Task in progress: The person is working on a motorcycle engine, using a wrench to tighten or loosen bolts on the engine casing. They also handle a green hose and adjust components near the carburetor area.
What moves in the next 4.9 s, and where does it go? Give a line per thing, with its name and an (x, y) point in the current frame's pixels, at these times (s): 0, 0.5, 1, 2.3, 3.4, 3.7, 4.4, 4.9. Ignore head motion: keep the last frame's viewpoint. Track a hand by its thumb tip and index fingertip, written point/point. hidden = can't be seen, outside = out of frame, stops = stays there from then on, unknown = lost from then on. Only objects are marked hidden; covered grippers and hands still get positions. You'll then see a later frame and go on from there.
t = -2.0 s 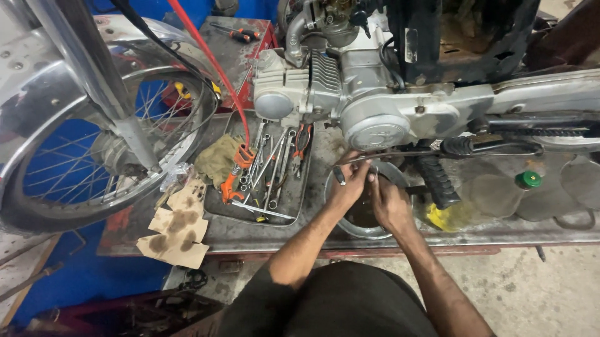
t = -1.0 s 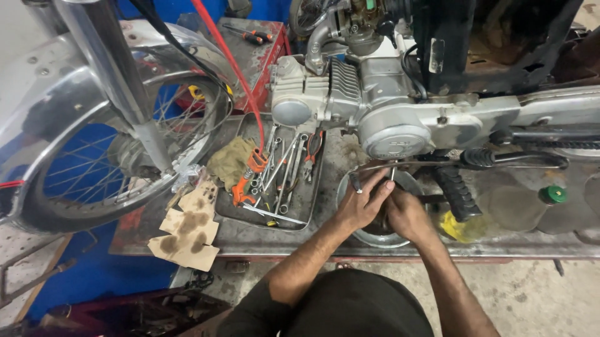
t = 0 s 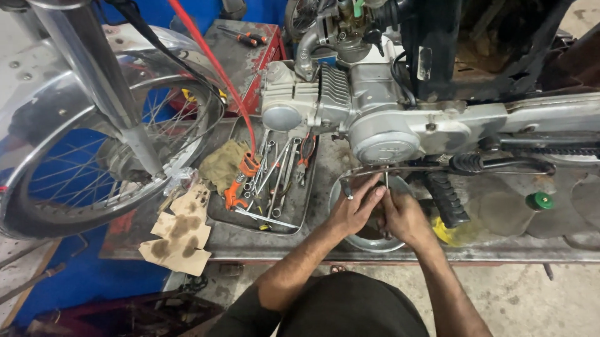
right hand: (376, 192)/(374, 214) (379, 204)/(373, 222) (376, 204)/(375, 222) (379, 198)/(378, 211) (373, 194)/(374, 198) (375, 195)/(373, 188) (376, 198)/(373, 222) (375, 200)/(377, 205)

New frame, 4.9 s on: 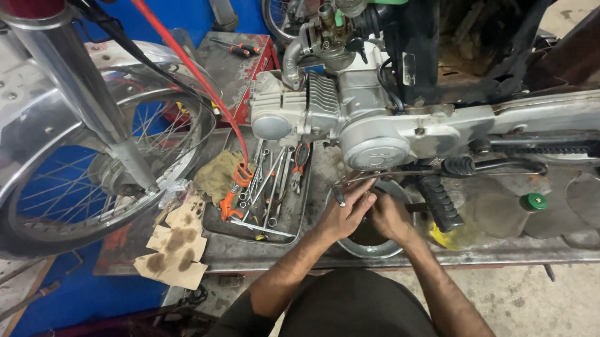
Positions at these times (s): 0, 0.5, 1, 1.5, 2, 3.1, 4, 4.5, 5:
silver combination wrench: (375, 210) (373, 207) (371, 205) hidden hidden hidden (380, 199) (377, 196) (375, 194)
left hand: (374, 196)/(379, 176) (373, 197)/(373, 173) (373, 199)/(378, 179) (376, 198)/(378, 173) (373, 194)/(380, 175) (390, 190)/(379, 187) (379, 189)/(379, 176) (371, 188)/(376, 176) (373, 197)/(374, 177)
right hand: (368, 204)/(370, 209) (363, 193)/(363, 205) (372, 201)/(368, 210) (372, 182)/(371, 187) (366, 193)/(365, 195) (352, 180)/(352, 184) (373, 194)/(363, 216) (354, 186)/(358, 184) (369, 192)/(359, 212)

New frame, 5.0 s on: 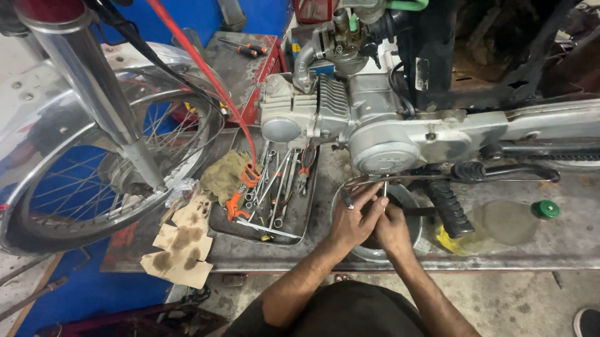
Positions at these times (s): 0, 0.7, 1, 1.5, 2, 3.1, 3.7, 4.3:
silver combination wrench: (384, 197) (383, 199) (382, 200) (381, 201) (389, 191) hidden hidden (296, 201)
left hand: (385, 200)/(386, 181) (381, 195)/(386, 178) (380, 193)/(384, 175) (380, 192)/(386, 178) (391, 187)/(389, 178) (385, 180)/(395, 168) (384, 186)/(392, 170) (244, 206)/(245, 207)
right hand: (378, 195)/(368, 215) (364, 203)/(372, 202) (364, 195)/(364, 203) (374, 198)/(368, 219) (370, 202)/(373, 202) (370, 199)/(376, 200) (370, 176)/(374, 182) (294, 198)/(298, 211)

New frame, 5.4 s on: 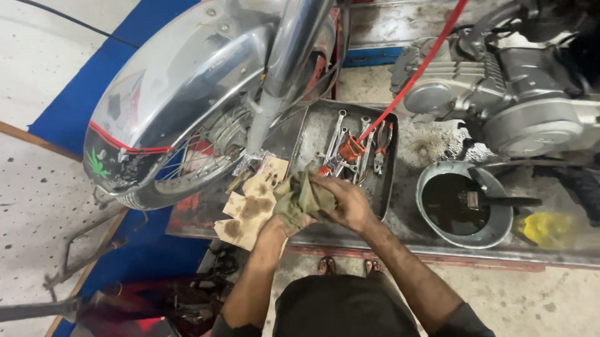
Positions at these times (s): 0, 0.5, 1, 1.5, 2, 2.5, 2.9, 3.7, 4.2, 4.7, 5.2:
olive-green rag: (303, 198) (377, 173) (384, 181) stops
left hand: (299, 166)/(304, 168) (373, 167)/(366, 157) outside outside outside outside outside outside outside outside outside
right hand: (317, 209)/(314, 179) (363, 186)/(380, 170) outside outside outside outside outside outside outside outside outside

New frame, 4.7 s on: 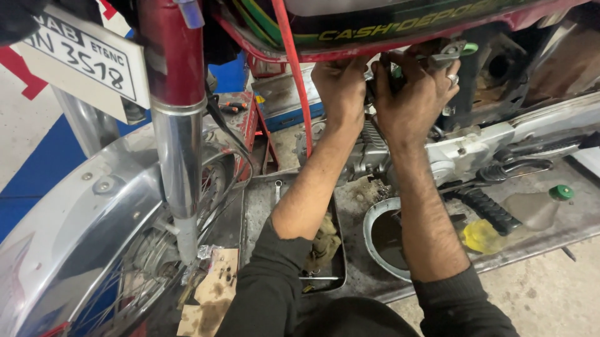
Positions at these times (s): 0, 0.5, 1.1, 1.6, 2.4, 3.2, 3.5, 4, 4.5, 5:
left hand: (370, 57)/(356, 75) (365, 56)/(364, 54) (365, 56)/(355, 88) (378, 50)/(378, 68) (380, 56)/(377, 53) (380, 59)/(376, 50) (379, 61)/(383, 55) (380, 60)/(387, 77) (389, 60)/(395, 73) (404, 69)/(394, 64)
right hand: (378, 62)/(388, 55) (375, 63)/(389, 56) (379, 59)/(386, 56) (381, 55)/(389, 60) (378, 61)/(389, 57) (380, 63)/(393, 64) (380, 67)/(403, 50) (387, 69)/(396, 54) (387, 63)/(400, 60) (420, 92)/(435, 85)

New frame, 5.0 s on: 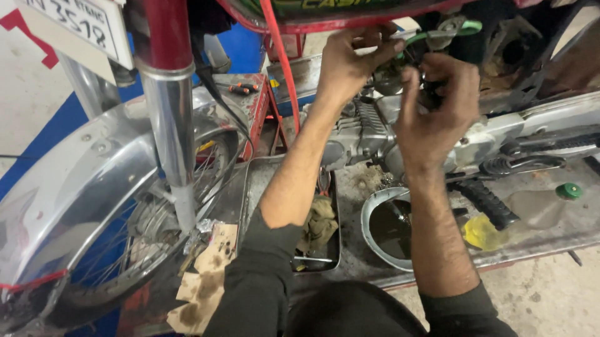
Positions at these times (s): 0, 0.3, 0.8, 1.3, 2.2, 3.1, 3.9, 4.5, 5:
left hand: (402, 44)/(394, 40) (390, 51)/(393, 30) (390, 50)/(394, 32) (401, 53)/(392, 40) (400, 45)/(394, 34) (358, 178)/(359, 164) (305, 247)/(301, 230) (222, 268)/(225, 265) (215, 248)/(218, 241)
right hand: (410, 66)/(427, 59) (433, 39)/(462, 31) (464, 32)/(457, 64) (450, 78)/(439, 107) (422, 88)/(428, 93) (341, 184)/(339, 185) (309, 236)/(307, 218) (239, 260)/(241, 255) (226, 247)/(230, 250)

